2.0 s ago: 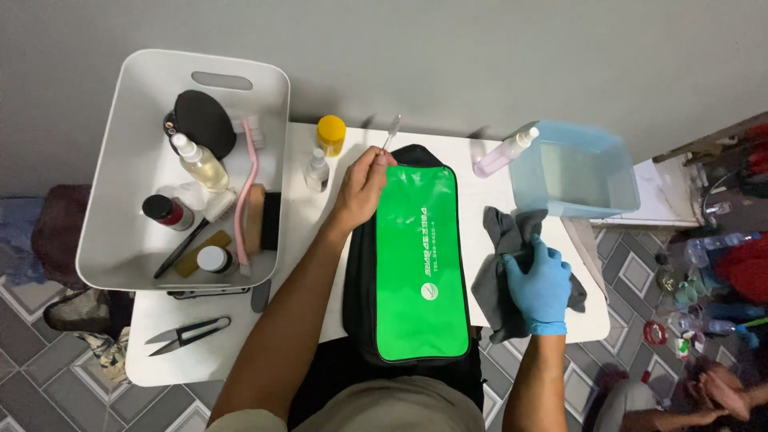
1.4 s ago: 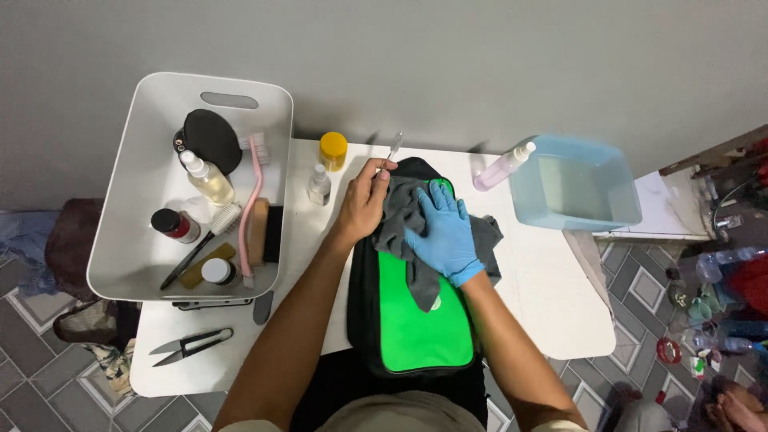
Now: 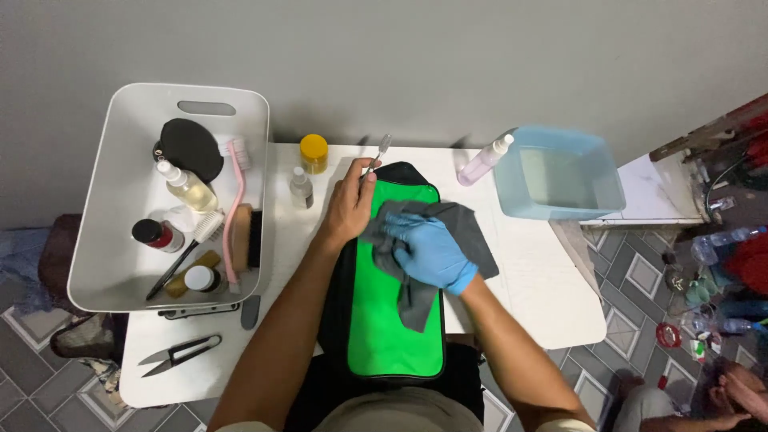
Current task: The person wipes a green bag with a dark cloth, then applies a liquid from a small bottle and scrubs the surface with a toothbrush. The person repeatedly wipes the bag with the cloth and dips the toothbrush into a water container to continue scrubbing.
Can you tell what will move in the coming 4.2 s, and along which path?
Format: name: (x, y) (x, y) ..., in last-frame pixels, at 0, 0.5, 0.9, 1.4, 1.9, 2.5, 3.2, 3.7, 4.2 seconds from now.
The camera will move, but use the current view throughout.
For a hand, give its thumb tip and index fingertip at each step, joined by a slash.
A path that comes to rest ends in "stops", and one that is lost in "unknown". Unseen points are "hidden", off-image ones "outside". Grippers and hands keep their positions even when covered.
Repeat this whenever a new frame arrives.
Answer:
dark grey cloth: (427, 252) (430, 226) (433, 216) (435, 229) (449, 288) (545, 279) stops
clear toothbrush: (373, 163) (368, 162) (381, 171) (382, 168) (380, 168) (378, 169) (380, 170) (381, 169) (389, 178)
left hand: (369, 176)/(377, 165) (367, 171)/(371, 159) (377, 182)/(381, 169) (378, 180)/(382, 168) (380, 183)/(380, 169) (380, 184)/(380, 170) (383, 182)/(380, 169) (382, 183)/(382, 171) (381, 187)/(389, 181)
right hand: (396, 248)/(382, 230) (386, 244)/(372, 211) (421, 226)/(421, 192) (417, 233)/(420, 200) (446, 276)/(445, 274) (463, 271)/(466, 235) (381, 279)/(390, 232) (373, 280)/(371, 241) (392, 256)/(385, 250)

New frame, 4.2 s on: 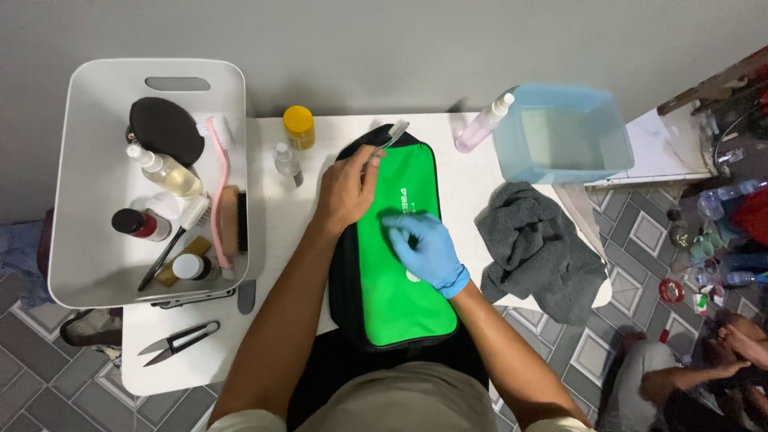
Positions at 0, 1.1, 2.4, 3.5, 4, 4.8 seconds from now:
green and black bag: (398, 242) (402, 245) (402, 245) (402, 245) (402, 245) (404, 260)
clear toothbrush: (380, 149) hidden (607, 151) (551, 133) (574, 170) (495, 262)
left hand: (373, 159)/(381, 153) (389, 174)/(396, 152) (373, 156)/(382, 149) (371, 158)/(380, 151) (374, 159)/(382, 152) (375, 178)/(366, 149)
right hand: (388, 232)/(381, 226) (511, 191)/(506, 187) (618, 159)/(612, 153) (549, 134)/(545, 129) (587, 182)/(584, 177) (483, 287)/(485, 283)

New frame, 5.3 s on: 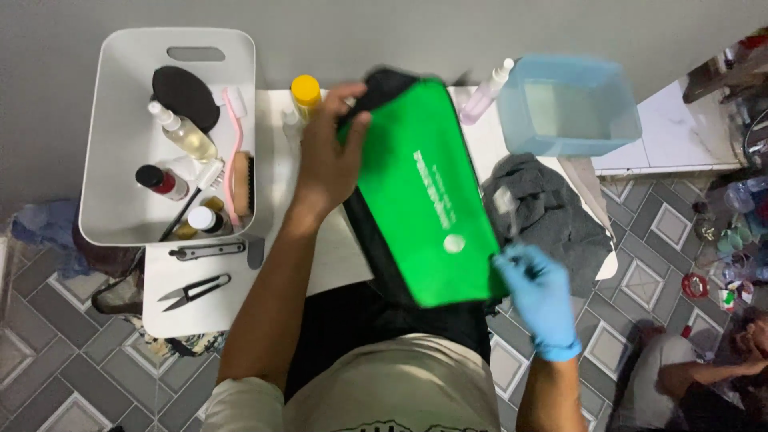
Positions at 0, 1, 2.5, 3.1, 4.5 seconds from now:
green and black bag: (422, 192) (394, 202) (397, 189) (400, 197) (400, 195)
clear toothbrush: (506, 238) (402, 130) (427, 123) (441, 121) (409, 173)
left hand: (362, 113)/(363, 91) (378, 352)/(378, 325) (349, 204)/(352, 183) (365, 118)/(376, 97) (353, 98)/(361, 85)
right hand: (496, 259)/(497, 261) (414, 149)/(402, 132) (431, 141)/(422, 140) (441, 137)/(432, 133) (411, 173)/(409, 167)

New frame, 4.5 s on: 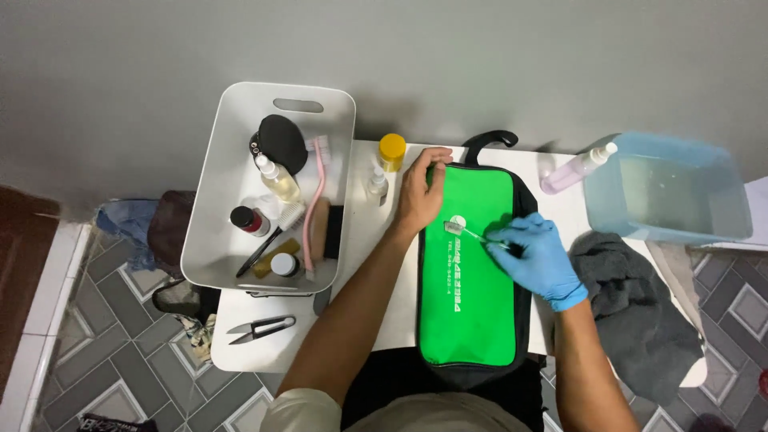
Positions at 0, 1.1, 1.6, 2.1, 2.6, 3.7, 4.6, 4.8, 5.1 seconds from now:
clear toothbrush: (481, 239) (475, 265) stops
pale pink spray bottle: (575, 170) (575, 170) (575, 170) (575, 170) (575, 170) (591, 166) (543, 226) (543, 222) (540, 209)
right hand: (490, 246)/(489, 240) (530, 249)/(526, 243) (528, 251)/(522, 247) (527, 248)/(520, 241) (471, 222)/(488, 183) (578, 163)/(592, 146) (527, 206)/(524, 231) (520, 201)/(519, 228) (520, 191)/(520, 222)

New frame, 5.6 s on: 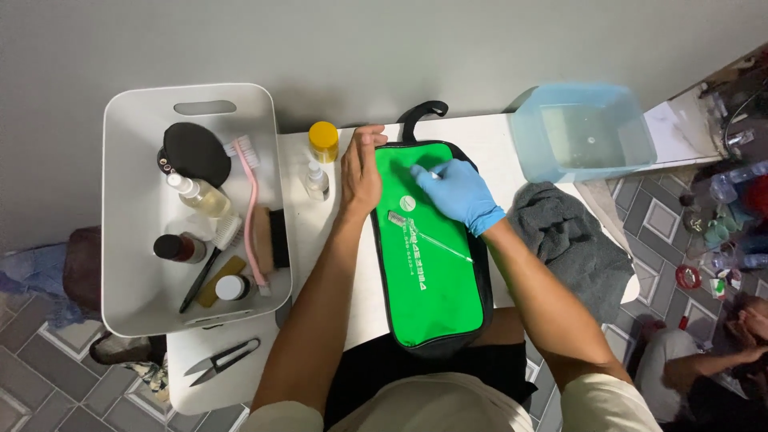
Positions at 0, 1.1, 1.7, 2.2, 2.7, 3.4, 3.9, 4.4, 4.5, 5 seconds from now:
clear toothbrush: (430, 238) (430, 238) (430, 238) (430, 238) (430, 238) (439, 221) (454, 194) (451, 173) (437, 188) (425, 199)
pale pink spray bottle: (437, 181) (483, 196) (495, 168) (501, 130) stops
left hand: (361, 135)/(381, 129) (364, 136)/(382, 131) (365, 135)/(382, 130) (366, 137)/(383, 132) (369, 137)/(385, 133) (373, 135)/(387, 132) (368, 161)/(385, 130) (367, 165)/(385, 128) (367, 168)/(386, 128) (368, 172)/(389, 129)
right hand: (414, 171)/(427, 198) (460, 185)/(468, 216) (474, 146)/(473, 168) (494, 116)/(498, 107) (485, 146)/(529, 124) (452, 231)/(441, 222) (460, 202)/(447, 197) (455, 184)/(447, 176) (444, 197)/(433, 191) (433, 206)/(421, 198)

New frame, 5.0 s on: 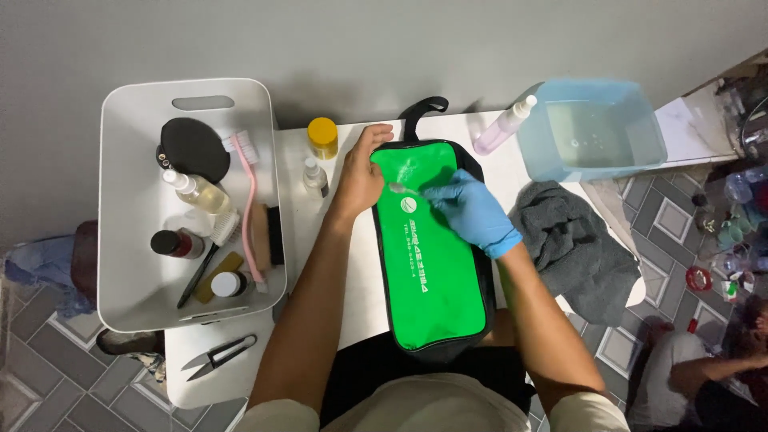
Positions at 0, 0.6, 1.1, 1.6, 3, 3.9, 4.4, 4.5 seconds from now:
green and black bag: (432, 248) (430, 249) (431, 256) (431, 254) (435, 260) (437, 261) stops
clear toothbrush: (426, 197) (426, 194) (418, 166) (417, 175) (463, 186) (488, 212) (473, 216) (484, 200)
left hand: (368, 169)/(389, 125) (368, 166)/(387, 122) (373, 144)/(385, 123) (377, 144)/(389, 127) (380, 158)/(398, 132) (386, 159)/(402, 135) stops
right hand: (434, 204)/(422, 196) (430, 204)/(419, 198) (424, 177)/(414, 170) (421, 183)/(410, 178) (468, 200)/(458, 191) (497, 224)/(487, 215) (475, 225)/(465, 219) (491, 212)/(481, 205)

